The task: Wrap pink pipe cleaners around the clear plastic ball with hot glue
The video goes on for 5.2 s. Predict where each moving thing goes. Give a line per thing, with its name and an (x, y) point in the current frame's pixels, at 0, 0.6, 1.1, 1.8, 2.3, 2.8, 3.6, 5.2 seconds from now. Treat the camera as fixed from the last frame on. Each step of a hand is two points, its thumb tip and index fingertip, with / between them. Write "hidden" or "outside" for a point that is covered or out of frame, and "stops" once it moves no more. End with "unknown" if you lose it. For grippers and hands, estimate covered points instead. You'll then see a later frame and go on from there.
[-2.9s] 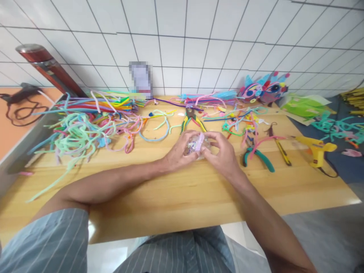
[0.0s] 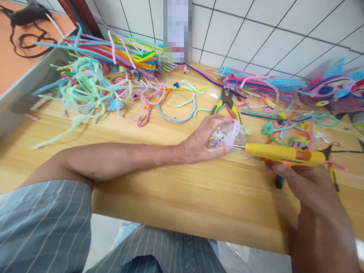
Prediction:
yellow hot glue gun: (286, 155) (287, 155) (287, 155) (291, 156) (293, 157) (294, 158) (297, 157) hidden

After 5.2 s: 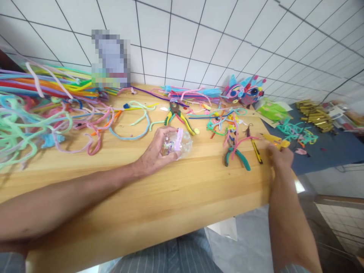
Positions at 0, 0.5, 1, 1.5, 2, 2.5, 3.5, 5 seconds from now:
yellow utility knife: (256, 150) (253, 146) (230, 148) (190, 151) (188, 151) (189, 151) (191, 150) (192, 149)
left hand: (178, 153)/(176, 131) (179, 153)/(176, 131) (180, 152)/(176, 130) (181, 152)/(176, 129) (181, 152)/(176, 130) (181, 152)/(176, 129) (180, 155)/(178, 129) (181, 160)/(180, 127)

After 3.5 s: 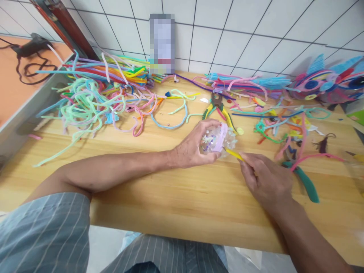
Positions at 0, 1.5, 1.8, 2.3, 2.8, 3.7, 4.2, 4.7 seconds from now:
yellow utility knife: (235, 155) (239, 157) (239, 157) (240, 157) (237, 158) (215, 164) (213, 164) (211, 163)

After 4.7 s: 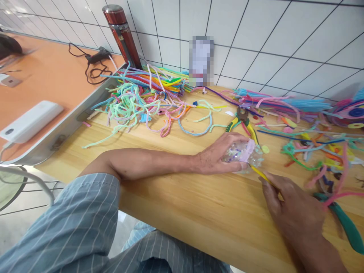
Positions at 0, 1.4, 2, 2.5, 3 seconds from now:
yellow utility knife: (260, 174) (260, 174) (261, 175) (262, 175) (276, 180)
right hand: (264, 180)/(261, 175) (263, 180)/(259, 173) (264, 181)/(260, 174) (264, 180)/(261, 174) (271, 180)/(268, 175)

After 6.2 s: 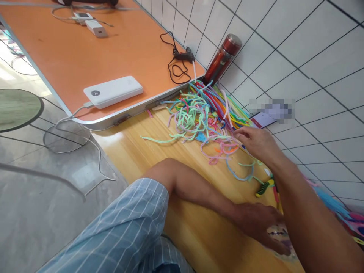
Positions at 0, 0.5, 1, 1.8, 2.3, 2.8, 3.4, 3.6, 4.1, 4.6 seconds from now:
clear plastic ball wrapped with pink pipe cleaner: (281, 238) (279, 236) (282, 227) outside (289, 243) (297, 240) (309, 245) (315, 251) (315, 255) (312, 256)
pale pink pipe cleaner: (223, 143) (223, 146) (266, 138) (356, 214) (260, 168) (256, 169) stops
left hand: (291, 261)/(294, 236) (298, 263)/(294, 236) (300, 254)/(291, 218) outside/(347, 240) (275, 170)/(266, 173) (273, 248)/(287, 213) (289, 248)/(288, 214) (291, 255)/(292, 221) (281, 253)/(299, 231) (277, 256)/(304, 238)
right hand: (236, 135)/(231, 135) (233, 145)/(237, 149) (275, 137)/(275, 145) outside/(351, 256) (258, 236)/(283, 233) (271, 235)/(290, 233) (283, 241)/(298, 236) (290, 245)/(303, 241) (288, 244)/(302, 240) (284, 243)/(296, 235)

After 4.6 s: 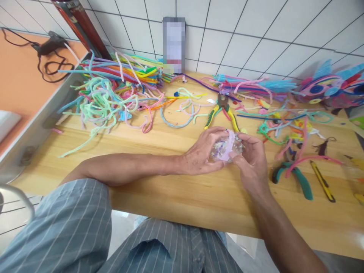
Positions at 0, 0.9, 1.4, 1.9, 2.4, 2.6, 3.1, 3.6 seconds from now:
clear plastic ball wrapped with pink pipe cleaner: (226, 146) (227, 149) (226, 148) (224, 145) (217, 146) (215, 148) (213, 151) (215, 154)
left hand: (226, 165)/(232, 136) (228, 166)/(233, 141) (226, 160)/(227, 138) (224, 151)/(225, 130) (225, 145)/(226, 127) (224, 139)/(224, 125) (223, 140)/(221, 126) (223, 132)/(227, 136)
right hand: (229, 151)/(238, 137) (228, 156)/(237, 137) (220, 162)/(236, 138) (218, 161)/(237, 135) (218, 161)/(236, 133) (217, 160)/(235, 132) (218, 161)/(235, 136) (223, 158)/(239, 136)

